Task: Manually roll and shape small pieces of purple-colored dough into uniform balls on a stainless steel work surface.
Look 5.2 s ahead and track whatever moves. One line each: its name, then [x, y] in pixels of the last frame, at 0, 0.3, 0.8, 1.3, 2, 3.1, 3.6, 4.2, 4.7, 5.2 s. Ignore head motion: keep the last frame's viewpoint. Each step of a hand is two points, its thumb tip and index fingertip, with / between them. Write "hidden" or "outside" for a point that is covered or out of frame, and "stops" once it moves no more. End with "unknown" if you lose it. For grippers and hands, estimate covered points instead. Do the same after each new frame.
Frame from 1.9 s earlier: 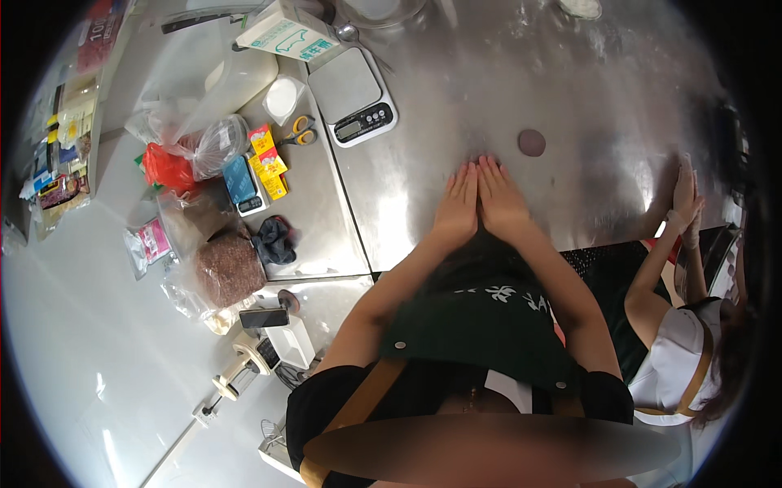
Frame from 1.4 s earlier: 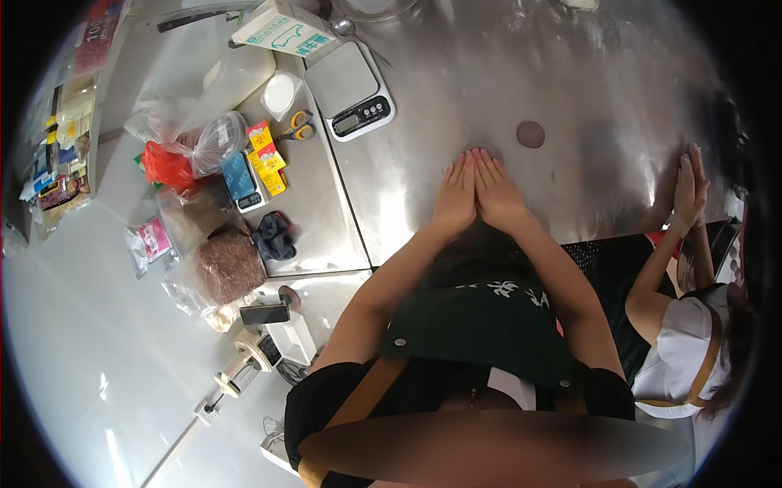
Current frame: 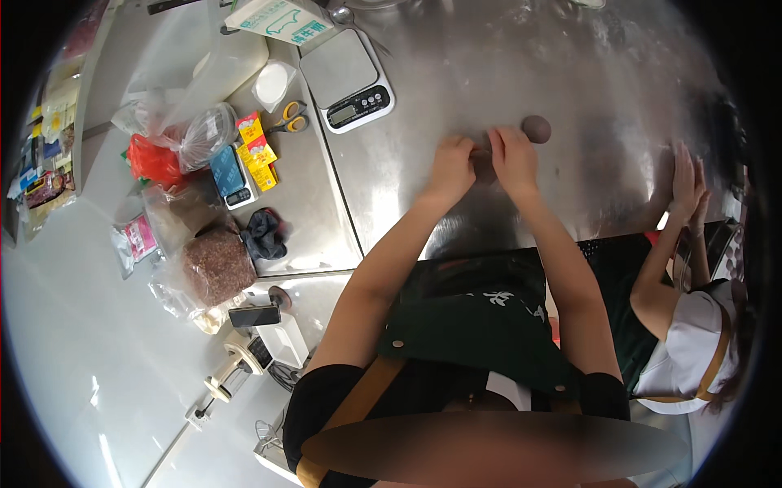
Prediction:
purple dough piece: [483, 163] [466, 166] [464, 171] [465, 175] [468, 160] [474, 160] [473, 164] [468, 162] [466, 170] [466, 160]
left hand: [471, 158]/[472, 148] [468, 172]/[462, 151] [465, 186]/[458, 164] [462, 187]/[457, 163] [461, 176]/[462, 152] [471, 171]/[466, 150] [470, 171]/[481, 151] [465, 173]/[467, 147] [461, 192]/[458, 160] [453, 176]/[451, 151]
right hand: [492, 140]/[494, 138] [472, 123]/[474, 121] [464, 124]/[463, 116] [471, 128]/[471, 117] [477, 130]/[481, 116] [495, 171]/[496, 165] [488, 174]/[488, 163] [483, 132]/[480, 124] [484, 136]/[481, 127] [481, 131]/[483, 120]

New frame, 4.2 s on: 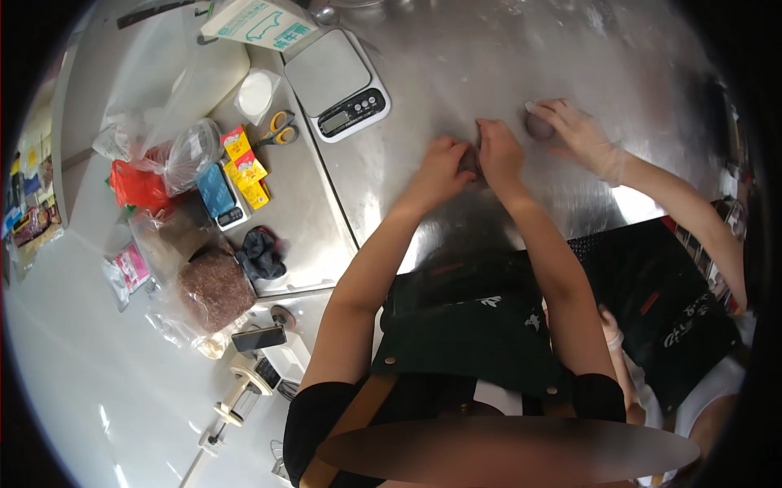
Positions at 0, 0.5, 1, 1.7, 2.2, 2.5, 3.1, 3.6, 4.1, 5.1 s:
purple dough piece: [472, 161] [471, 170] [469, 159] [471, 169] [483, 173] [509, 161] [499, 158] [506, 164] [505, 172] [505, 161]
left hand: [469, 173]/[470, 146] [465, 193]/[461, 160] [456, 177]/[453, 150] [463, 182]/[466, 156] [471, 195]/[476, 165] [496, 202]/[499, 164] [488, 177]/[488, 140] [492, 193]/[492, 152] [490, 200]/[497, 159] [498, 179]/[496, 141]
right hand: [485, 128]/[481, 119] [487, 133]/[484, 124] [484, 127]/[486, 115] [486, 133]/[488, 121] [504, 147]/[505, 134] [527, 138]/[529, 127] [523, 129]/[525, 118] [532, 139]/[535, 129] [528, 153]/[531, 141] [525, 136]/[529, 126]

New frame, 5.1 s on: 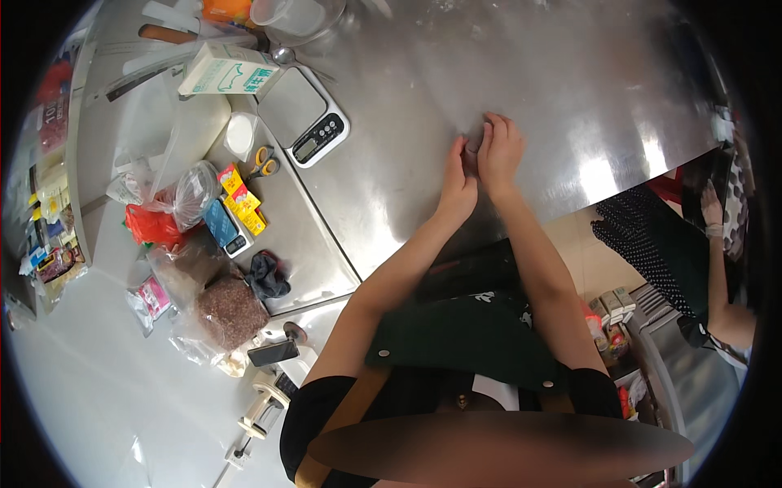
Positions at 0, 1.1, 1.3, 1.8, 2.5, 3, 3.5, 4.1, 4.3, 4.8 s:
purple dough piece: [472, 154] [477, 169] [478, 174] [484, 167] [480, 158] [483, 167] [494, 174] [495, 149] [493, 148] [498, 155]
left hand: [470, 173]/[461, 136] [470, 191]/[472, 148] [470, 205]/[468, 162] [477, 199]/[476, 155] [476, 184]/[473, 140] [476, 198]/[474, 153] [482, 206]/[487, 163] [490, 196]/[488, 151] [485, 183]/[482, 139] [492, 187]/[490, 142]
right hand: [486, 125]/[488, 114] [497, 138]/[495, 128] [498, 146]/[497, 134] [507, 138]/[507, 126] [500, 125]/[503, 111] [502, 136]/[503, 122] [513, 152]/[514, 139] [514, 118]/[515, 107] [518, 120]/[519, 110] [521, 128]/[521, 118]

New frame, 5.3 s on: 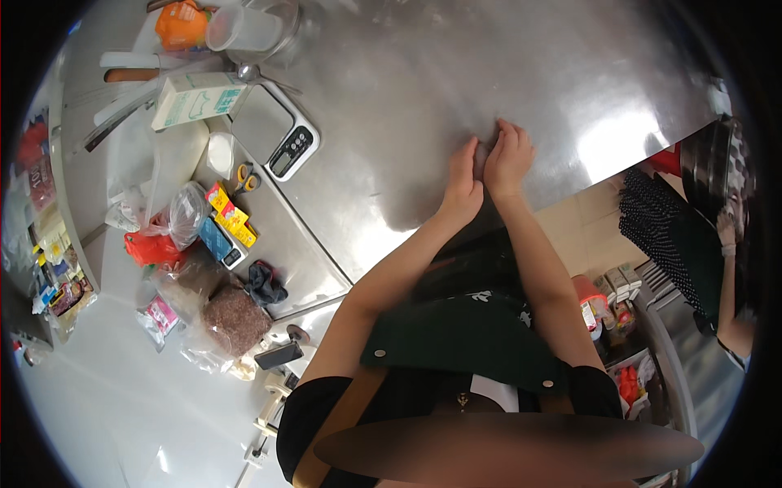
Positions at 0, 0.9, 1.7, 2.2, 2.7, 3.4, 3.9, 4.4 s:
purple dough piece: [480, 157] [476, 148] [478, 162] [487, 174] [478, 152] [484, 163] [476, 151] [477, 153]
right hand: [501, 133]/[500, 121] [492, 113]/[491, 100] [494, 129]/[495, 116] [503, 144]/[502, 131] [497, 114]/[498, 101] [502, 140]/[502, 126] [494, 114]/[493, 102] [494, 119]/[494, 106]

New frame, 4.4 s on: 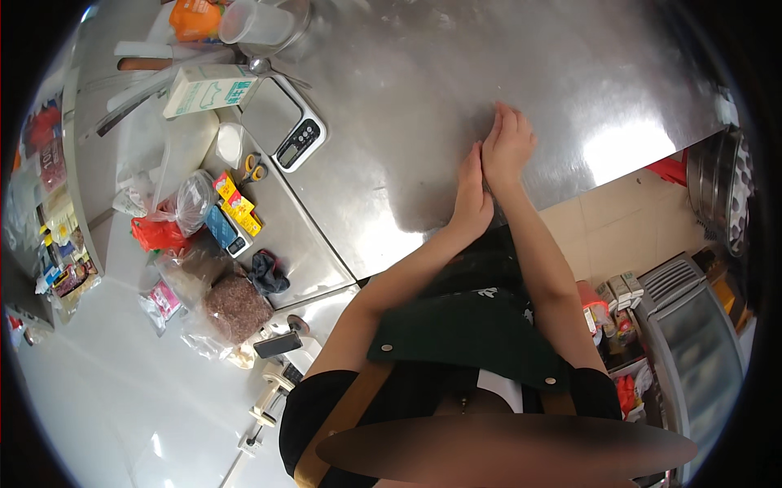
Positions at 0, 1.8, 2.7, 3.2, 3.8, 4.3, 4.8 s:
purple dough piece: [481, 151] [488, 155] [485, 154] [490, 161] [491, 177] [495, 157] [490, 152]
left hand: [481, 188]/[476, 142] [482, 186]/[480, 142] [482, 189]/[475, 143] [482, 194]/[481, 150] [484, 208]/[482, 165] [482, 189]/[485, 142] [481, 179]/[478, 135]
right hand: [500, 119]/[500, 106] [510, 127]/[511, 116] [507, 119]/[507, 107] [511, 128]/[511, 112] [513, 148]/[514, 133] [522, 128]/[524, 112] [517, 120]/[518, 106]

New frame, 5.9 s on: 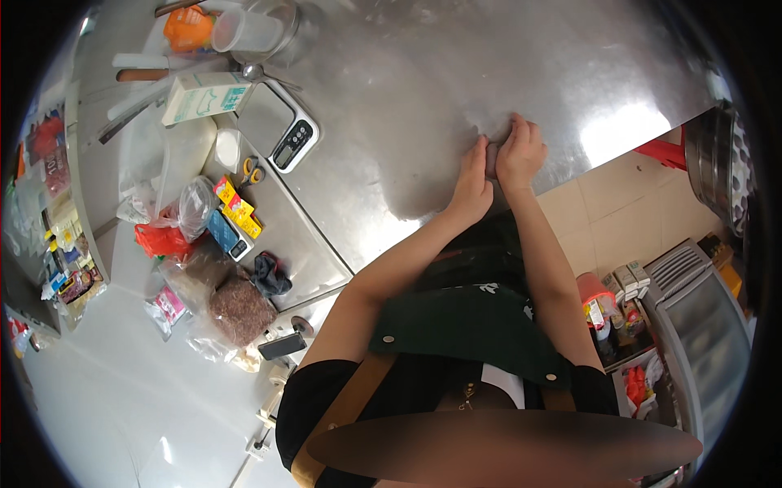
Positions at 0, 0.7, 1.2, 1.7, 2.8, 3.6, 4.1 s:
purple dough piece: [492, 159] [495, 160] [486, 145] [491, 150] [486, 153] [496, 159] [497, 172]
left hand: [482, 182]/[481, 138] [485, 185]/[490, 142] [479, 171]/[471, 125] [486, 184]/[479, 140] [480, 180]/[477, 135] [485, 182]/[486, 138] [485, 199]/[489, 156]
right hand: [515, 127]/[515, 115] [522, 130]/[523, 115] [510, 113]/[512, 100] [514, 123]/[516, 109] [506, 118]/[506, 102] [520, 131]/[520, 116] [521, 143]/[521, 127]

